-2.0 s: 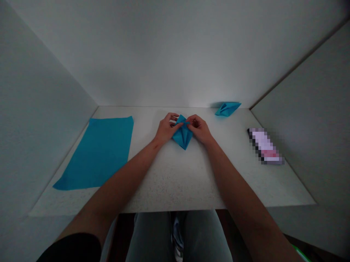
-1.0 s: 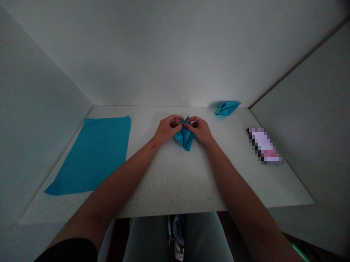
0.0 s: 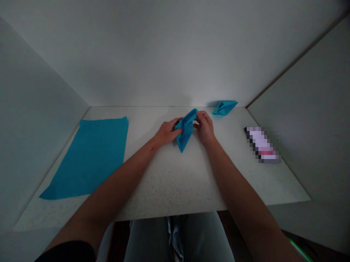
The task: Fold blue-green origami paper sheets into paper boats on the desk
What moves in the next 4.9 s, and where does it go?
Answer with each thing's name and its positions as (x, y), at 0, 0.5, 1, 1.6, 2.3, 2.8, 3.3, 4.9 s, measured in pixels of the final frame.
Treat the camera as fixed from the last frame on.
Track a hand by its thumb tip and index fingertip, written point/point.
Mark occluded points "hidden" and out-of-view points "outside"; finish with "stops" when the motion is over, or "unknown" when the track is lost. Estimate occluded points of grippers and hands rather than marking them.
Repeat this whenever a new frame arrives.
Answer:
blue-green origami paper: (186, 130) (182, 117) (180, 120) (181, 126) (184, 124) (176, 122) (168, 123) (91, 149)
left hand: (181, 130)/(185, 120) (171, 118)/(170, 108) (171, 113)/(171, 113) (176, 120)/(180, 115) (177, 119)/(176, 118) (151, 105)/(151, 108) (134, 98)/(131, 102) (83, 187)/(92, 169)

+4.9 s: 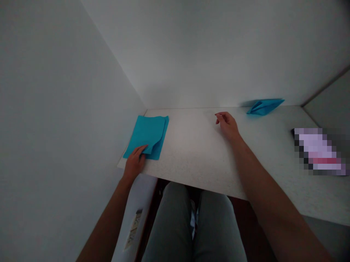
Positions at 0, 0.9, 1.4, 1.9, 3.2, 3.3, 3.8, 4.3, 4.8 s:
blue-green origami paper: (265, 107) (265, 107) (265, 107) (257, 105) (206, 126) (206, 125) (200, 125) (200, 128) (200, 129)

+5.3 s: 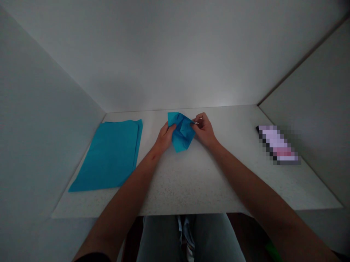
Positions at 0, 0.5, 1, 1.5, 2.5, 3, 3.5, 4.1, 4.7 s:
blue-green origami paper: (182, 131) (187, 132) (184, 127) (179, 122) (175, 126) (174, 117) (147, 130) (113, 147) (114, 148)
left hand: (176, 122)/(178, 123) (183, 128)/(187, 121) (173, 121)/(170, 131) (157, 114)/(159, 117) (161, 115)/(165, 115) (146, 111)/(147, 121) unknown
right hand: (190, 124)/(195, 123) (186, 124)/(189, 122) (202, 114)/(202, 122) (218, 108)/(212, 115) (185, 129)/(186, 129) (203, 111)/(202, 116) (200, 113)/(201, 116) (197, 116)/(199, 118) (196, 118)/(198, 119)

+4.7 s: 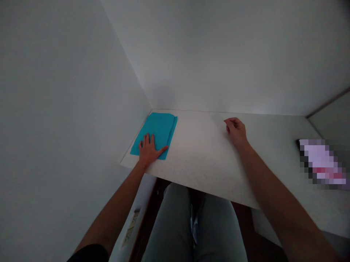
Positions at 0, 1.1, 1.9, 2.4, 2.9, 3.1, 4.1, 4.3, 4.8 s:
blue-green origami paper: (156, 133) (177, 132) (214, 158) (216, 164) (214, 161) (214, 162) (216, 160) (214, 159) (213, 157)
left hand: (165, 145)/(151, 134) (176, 150)/(180, 143) (193, 152)/(189, 141) (194, 153)/(197, 149) (192, 151)/(194, 146) (196, 156)/(195, 148) (199, 154)/(192, 147) (195, 150)/(191, 147) (195, 153)/(193, 146)
right hand: (224, 121)/(226, 123) (226, 155)/(226, 154) (233, 165)/(232, 153) (233, 165)/(234, 154) (234, 162)/(236, 151) (235, 162)/(237, 151) (238, 161)/(237, 161) (238, 160)/(237, 159) (234, 160)/(238, 154)

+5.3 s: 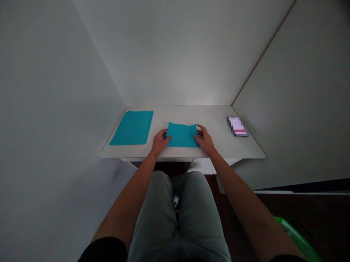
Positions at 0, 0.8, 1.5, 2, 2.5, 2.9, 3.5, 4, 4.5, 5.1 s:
blue-green origami paper: (182, 135) (183, 136) (182, 135) (173, 132) (171, 134) (175, 143) (179, 137) (176, 139) stops
left hand: (170, 136)/(169, 130) (173, 141)/(177, 134) (169, 134)/(168, 132) (160, 126)/(158, 129) (191, 145)/(182, 138) (175, 139)/(177, 134) (173, 136)/(170, 131) (170, 141)/(162, 130) stops
right hand: (194, 135)/(196, 125) (191, 138)/(190, 127) (193, 137)/(193, 130) (195, 134)/(196, 127) (194, 133)/(194, 130) (188, 138)/(191, 134) (185, 141)/(184, 137) (187, 140)/(188, 131) (186, 141)/(188, 130) (186, 144)/(183, 137)

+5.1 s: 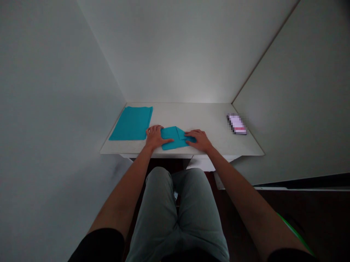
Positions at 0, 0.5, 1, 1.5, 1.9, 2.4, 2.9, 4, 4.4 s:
left hand: (172, 139)/(163, 128) (174, 141)/(168, 123) (179, 143)/(176, 135) (173, 138)/(175, 136) (172, 137)/(172, 133) (173, 136)/(174, 134) (171, 137)/(172, 133) (174, 138)/(168, 133) (175, 138)/(169, 136)
right hand: (186, 141)/(184, 134) (185, 140)/(184, 136) (183, 145)/(184, 134) (186, 138)/(185, 135) (190, 133)/(187, 132) (192, 135)/(188, 129) (195, 135)/(193, 128) (189, 134)/(190, 134) (188, 136)/(190, 131)

